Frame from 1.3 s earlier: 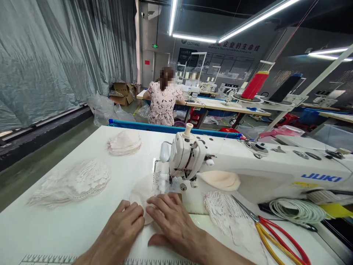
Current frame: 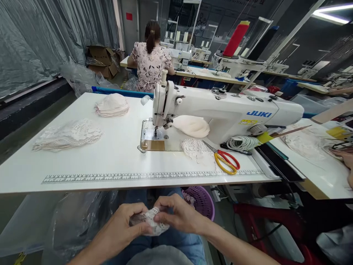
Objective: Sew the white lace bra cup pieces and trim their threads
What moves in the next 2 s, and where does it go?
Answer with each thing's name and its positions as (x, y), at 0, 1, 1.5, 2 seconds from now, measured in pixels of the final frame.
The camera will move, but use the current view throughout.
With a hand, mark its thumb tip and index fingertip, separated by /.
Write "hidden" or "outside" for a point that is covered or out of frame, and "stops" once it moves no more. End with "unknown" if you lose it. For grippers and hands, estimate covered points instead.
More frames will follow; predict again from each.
white lace bra cup piece with sheer lining: (151, 221) (151, 212) (147, 216) (145, 213)
left hand: (152, 220)/(146, 227) (151, 208)/(145, 218) (147, 219)/(150, 213) (147, 207)/(145, 218)

